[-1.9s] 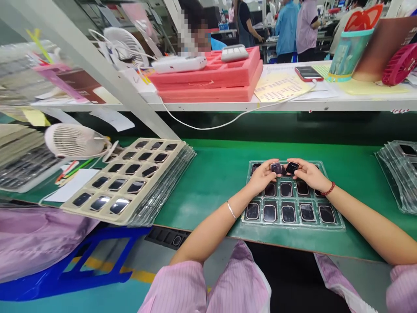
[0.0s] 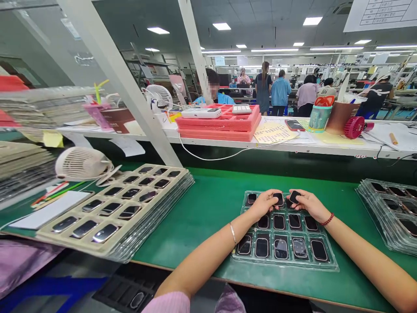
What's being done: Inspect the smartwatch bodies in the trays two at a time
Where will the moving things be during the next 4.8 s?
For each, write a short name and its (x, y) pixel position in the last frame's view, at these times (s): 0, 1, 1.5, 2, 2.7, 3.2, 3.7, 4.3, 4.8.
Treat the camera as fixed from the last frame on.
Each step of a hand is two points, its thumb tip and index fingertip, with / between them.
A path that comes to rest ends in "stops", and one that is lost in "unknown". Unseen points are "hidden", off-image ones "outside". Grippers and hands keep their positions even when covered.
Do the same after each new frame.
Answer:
right hand: (293, 197)/(289, 192) (289, 196)/(284, 188) (290, 202)/(286, 194) (290, 202)/(285, 196) (288, 201)/(285, 198) (288, 202)/(285, 198) (288, 199)/(285, 199) (288, 206)/(285, 201) (289, 206)/(283, 196)

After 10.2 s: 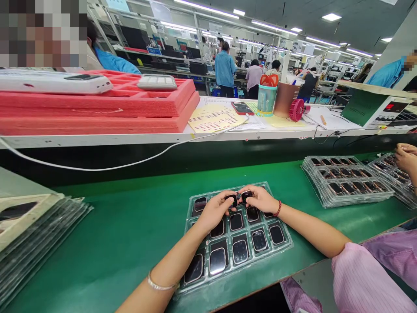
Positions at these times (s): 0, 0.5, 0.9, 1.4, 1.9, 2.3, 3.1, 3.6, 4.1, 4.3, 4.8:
left hand: (237, 197)/(238, 195) (234, 205)/(237, 194) (233, 208)/(237, 191) (235, 206)/(236, 194) (242, 201)/(237, 194) (242, 202)/(237, 191) (234, 205)/(237, 195) (232, 209)/(237, 195) stops

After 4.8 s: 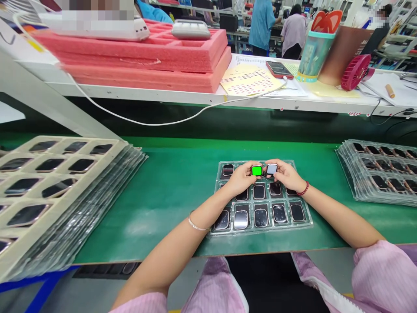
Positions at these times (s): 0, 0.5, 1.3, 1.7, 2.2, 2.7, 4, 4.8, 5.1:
left hand: (256, 180)/(262, 167) (259, 176)/(263, 167) (259, 178)/(263, 168) (257, 179)/(262, 168) (262, 176)/(263, 171) (263, 171)/(264, 172) (262, 177)/(263, 169) (264, 173)/(262, 173) (264, 173)/(263, 172)
right hand: (274, 177)/(265, 165) (272, 176)/(264, 166) (272, 176)/(264, 167) (272, 177)/(264, 167) (271, 174)/(264, 168) (267, 175)/(266, 173) (270, 178)/(266, 169) (270, 178)/(268, 174) (269, 177)/(267, 173)

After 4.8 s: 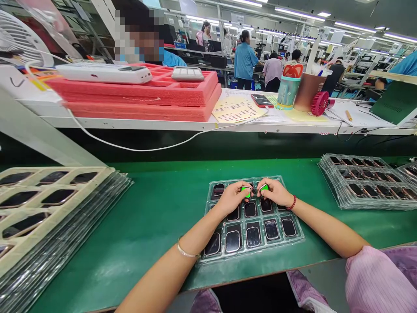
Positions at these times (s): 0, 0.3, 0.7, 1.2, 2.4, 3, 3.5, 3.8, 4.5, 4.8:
black smartwatch body: (246, 191) (246, 190) (245, 188) (246, 187) (247, 187) (246, 188) (245, 188) (245, 187) (241, 178) (244, 181)
black smartwatch body: (264, 189) (264, 188) (262, 187) (262, 187) (261, 187) (261, 188) (261, 188) (260, 186) (268, 174) (264, 177)
left hand: (254, 189)/(253, 190) (254, 190)/(253, 189) (251, 193)/(251, 185) (250, 195)/(251, 182) (249, 193)/(252, 182) (247, 195)/(251, 183) (248, 195)/(252, 183) (248, 195)/(250, 178) (234, 170)/(250, 183) (241, 176)/(248, 179)
right hand: (260, 194)/(258, 190) (259, 193)/(257, 189) (261, 192)/(256, 186) (261, 195)/(255, 184) (262, 193)/(255, 184) (264, 195)/(254, 184) (264, 195)/(254, 184) (260, 194)/(254, 177) (273, 167)/(259, 179) (264, 181)/(261, 176)

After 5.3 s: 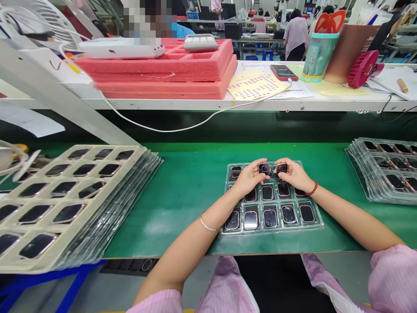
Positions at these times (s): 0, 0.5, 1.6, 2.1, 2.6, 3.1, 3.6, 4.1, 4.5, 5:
left hand: (267, 176)/(268, 161) (272, 172)/(266, 159) (274, 173)/(268, 165) (275, 173)/(269, 165) (278, 174)/(269, 166) (277, 173)/(270, 165) (274, 175)/(271, 166) (268, 178)/(270, 167) (266, 179)/(268, 168) (267, 172)/(269, 169)

